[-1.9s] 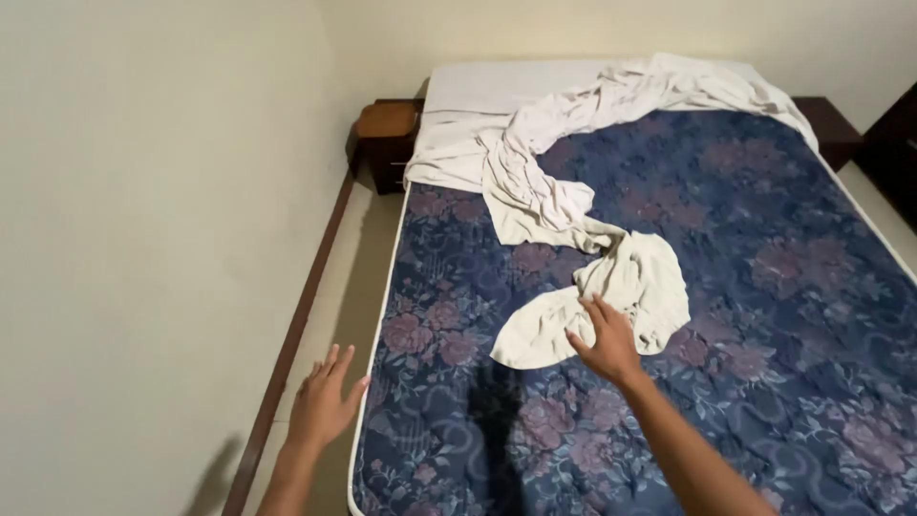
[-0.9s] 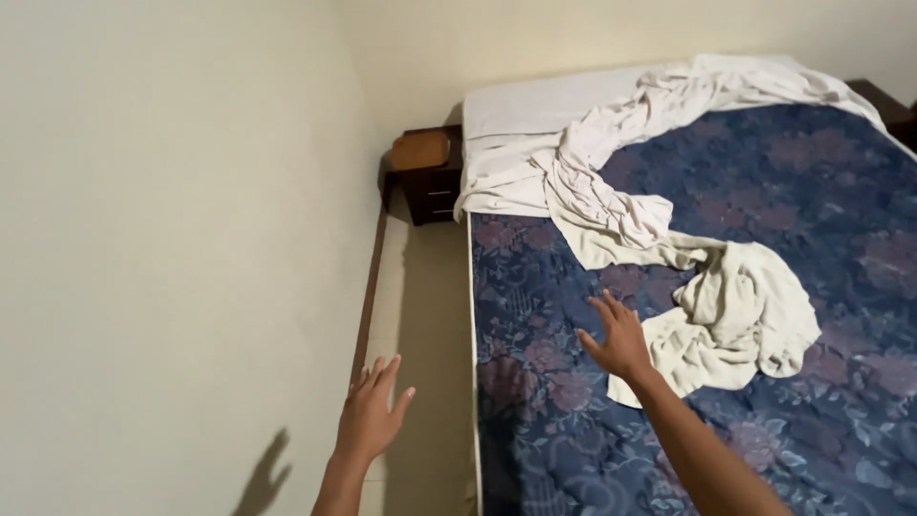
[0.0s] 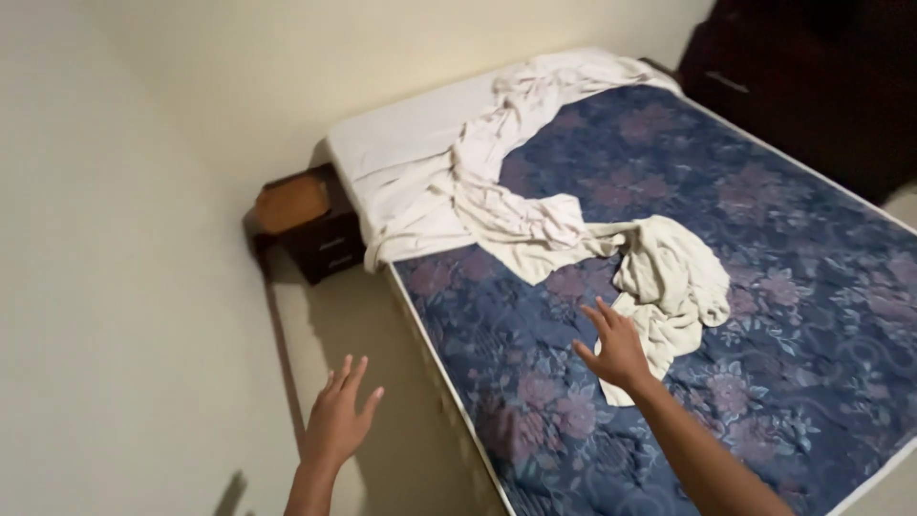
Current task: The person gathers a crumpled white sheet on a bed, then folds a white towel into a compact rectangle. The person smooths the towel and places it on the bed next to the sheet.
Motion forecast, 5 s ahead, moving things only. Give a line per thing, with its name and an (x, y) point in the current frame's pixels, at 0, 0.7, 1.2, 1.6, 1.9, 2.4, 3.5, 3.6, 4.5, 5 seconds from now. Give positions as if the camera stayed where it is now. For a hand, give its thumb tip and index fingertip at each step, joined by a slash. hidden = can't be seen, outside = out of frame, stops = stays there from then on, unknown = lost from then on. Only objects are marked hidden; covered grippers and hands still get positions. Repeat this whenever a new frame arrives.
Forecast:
white bed sheet: (480, 155) (480, 155) (480, 155) (480, 155) (480, 155) (480, 155) (490, 119) (492, 123) (497, 119) (487, 110)
left hand: (379, 391)/(362, 357) (384, 310)/(381, 282) (419, 239)/(420, 215) (441, 205)/(441, 186) (454, 199)/(456, 184) (487, 209)/(497, 191) (510, 220)/(519, 209) (510, 221)/(519, 209) (515, 229)/(521, 216) (504, 212)/(508, 210)
right hand: (577, 344)/(585, 306) (580, 336)/(604, 305) (573, 275)/(594, 248) (566, 235)/(583, 213) (554, 219)/(572, 201) (527, 214)/(544, 194) (524, 213)/(537, 206) (524, 214)/(537, 206) (525, 224)/(540, 216) (515, 213)/(527, 203)

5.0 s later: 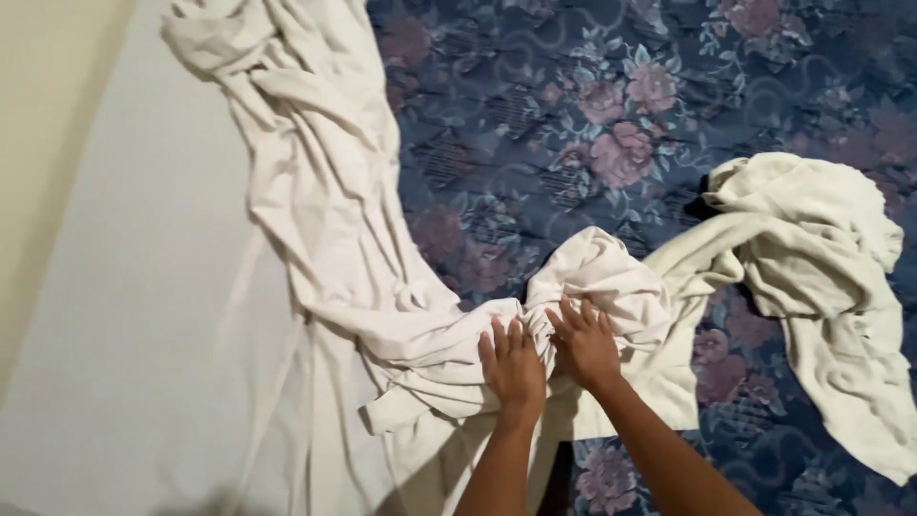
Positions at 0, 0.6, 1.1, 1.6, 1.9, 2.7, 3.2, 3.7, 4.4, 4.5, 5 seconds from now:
white bed sheet: (344, 229) (302, 258) (295, 270) (310, 213) stops
off-white towel: (695, 258) (695, 258) (695, 258) (626, 336) (633, 329) (717, 341) (734, 305) stops
left hand: (527, 346)/(522, 331) (320, 416)/(301, 389) (362, 433)/(343, 391) (470, 412)/(475, 377) (490, 427)/(487, 378) (730, 496)/(793, 448) (670, 456)/(668, 397) (483, 477)/(450, 429) outside outside (431, 407)/(375, 369)
right hand: (551, 340)/(548, 308) (334, 389)/(320, 361) (416, 414)/(419, 372) (484, 410)/(480, 376) (516, 419)/(504, 393) outside/(832, 481) (760, 470)/(788, 421) (630, 455)/(630, 406) (525, 489)/(479, 443) (519, 487)/(472, 443) (474, 408)/(421, 362)

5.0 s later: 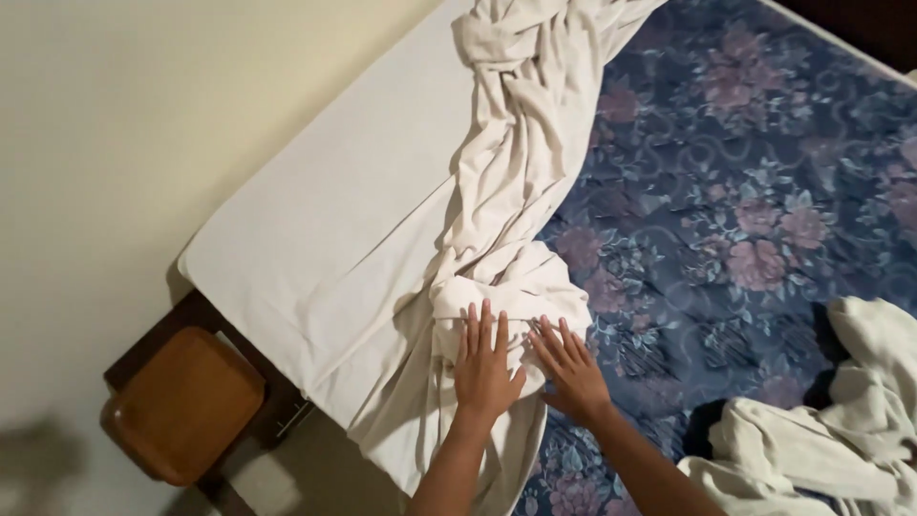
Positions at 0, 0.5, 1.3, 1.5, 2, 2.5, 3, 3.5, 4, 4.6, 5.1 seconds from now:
white bed sheet: (509, 179) (492, 196) (495, 197) (494, 196) (496, 181) (517, 150) (507, 150) (502, 116) (508, 119) (507, 144) (507, 144)
left hand: (523, 367)/(502, 311) (522, 342)/(469, 294) (518, 345)/(477, 297) (538, 345)/(478, 297) (489, 343)/(477, 299) (474, 324)/(445, 260) (411, 292)/(429, 247) (327, 252)/(321, 210) (326, 291)/(299, 247) (371, 324)/(357, 276) (402, 309)/(398, 257)
right hand: (543, 398)/(528, 331) (524, 325)/(492, 293) (543, 352)/(500, 304) (535, 326)/(500, 298) (535, 333)/(493, 290) (513, 273)/(478, 239) (464, 315)/(454, 247) (384, 250)/(347, 202) (386, 291)/(381, 231) (500, 347)/(513, 281) (568, 349)/(593, 287)

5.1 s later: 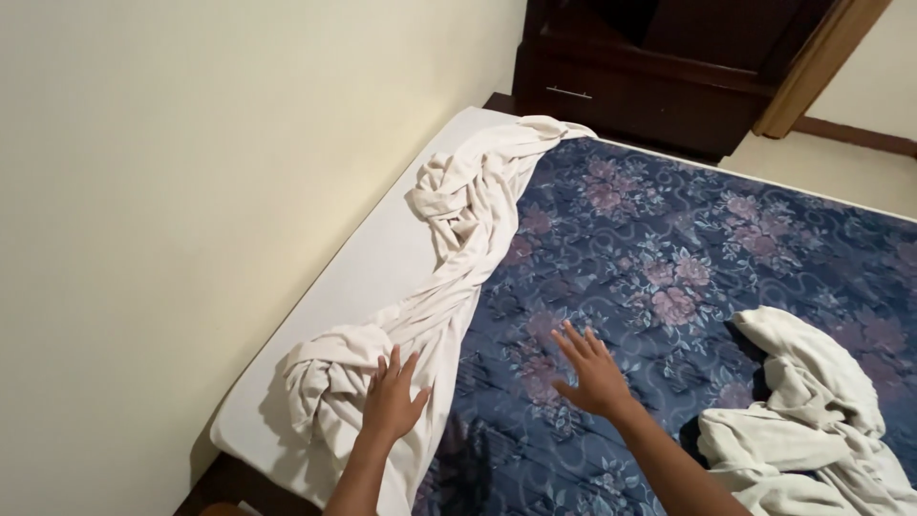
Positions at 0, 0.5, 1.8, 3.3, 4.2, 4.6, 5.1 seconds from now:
white bed sheet: (466, 258) (466, 258) (466, 244) (455, 233) stops
left hand: (428, 391)/(415, 353) (425, 352)/(414, 320) (456, 317)/(447, 294) (415, 289)/(405, 266) (556, 365)/(560, 332) (589, 390)/(596, 358) (625, 378)/(634, 351)
right hand: (555, 385)/(554, 332) (540, 356)/(539, 307) (482, 287)/(456, 271) (465, 276)/(462, 246) (686, 430)/(704, 388) (731, 479)/(757, 440) (750, 469)/(778, 438)

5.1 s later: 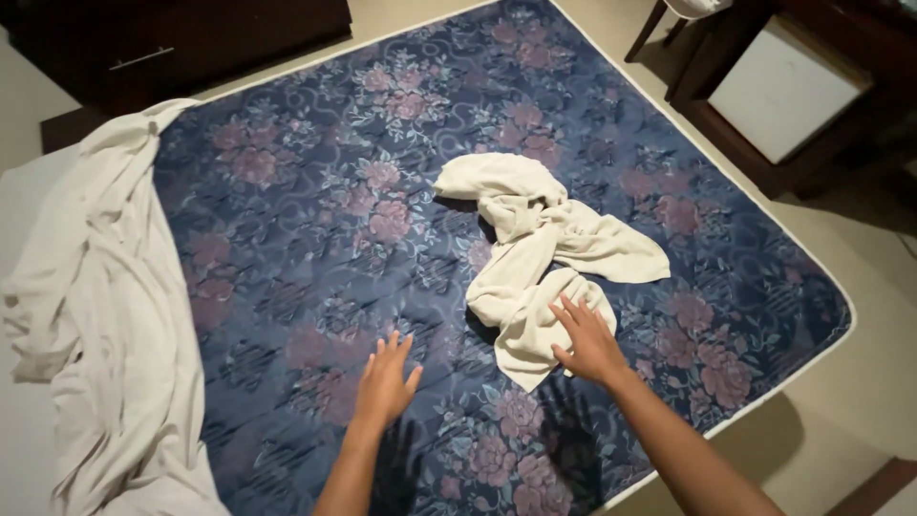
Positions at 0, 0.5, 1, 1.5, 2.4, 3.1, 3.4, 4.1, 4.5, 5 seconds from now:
off-white towel: (542, 275) (542, 275) (537, 269) (536, 270) (426, 320) (386, 358) (390, 356) (383, 365) (396, 359) (390, 358)
left hand: (419, 370)/(407, 335) (480, 337)/(468, 305) (520, 320)/(506, 277) (502, 311)/(500, 291) (333, 399)/(306, 368) (347, 350)/(336, 329) (370, 340)/(352, 326) (405, 349)/(404, 323) (388, 338)/(375, 310) (351, 340)/(343, 320)
right hand: (553, 348)/(552, 305) (559, 320)/(548, 277) (544, 316)/(537, 273) (543, 306)/(525, 277) (385, 357)/(343, 334) (380, 351)/(359, 302) (383, 353)/(355, 308) (420, 331)/(383, 335) (409, 349)/(383, 317) (389, 336)/(364, 329)

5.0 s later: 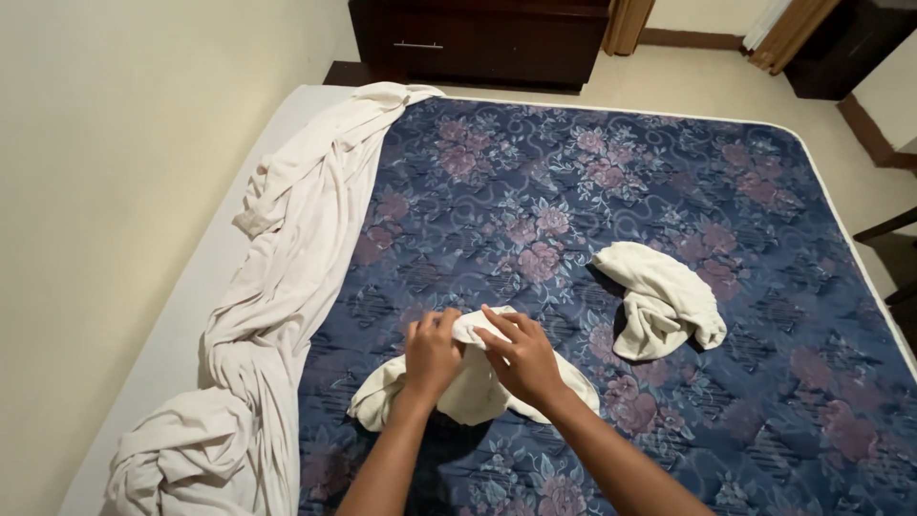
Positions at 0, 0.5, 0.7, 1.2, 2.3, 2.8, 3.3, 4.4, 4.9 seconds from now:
off-white towel: (473, 373) (478, 365) (481, 364) (482, 373) (492, 380) (492, 381) (497, 381) (489, 383) (483, 381)
left hand: (455, 335)/(458, 315) (402, 327)/(405, 304) (432, 326)/(438, 301) (444, 335)/(452, 309) (479, 343)/(488, 326) (492, 364)/(518, 350) (491, 356)/(500, 326) (498, 376)/(502, 361) (511, 374)/(525, 350)
right hand: (488, 350)/(474, 331) (554, 335)/(544, 315) (539, 345)/(542, 314) (524, 334)/(518, 315) (533, 342)/(519, 311) (522, 356)/(540, 296) (515, 361)/(513, 347) (527, 367)/(520, 361) (532, 378)/(523, 368)

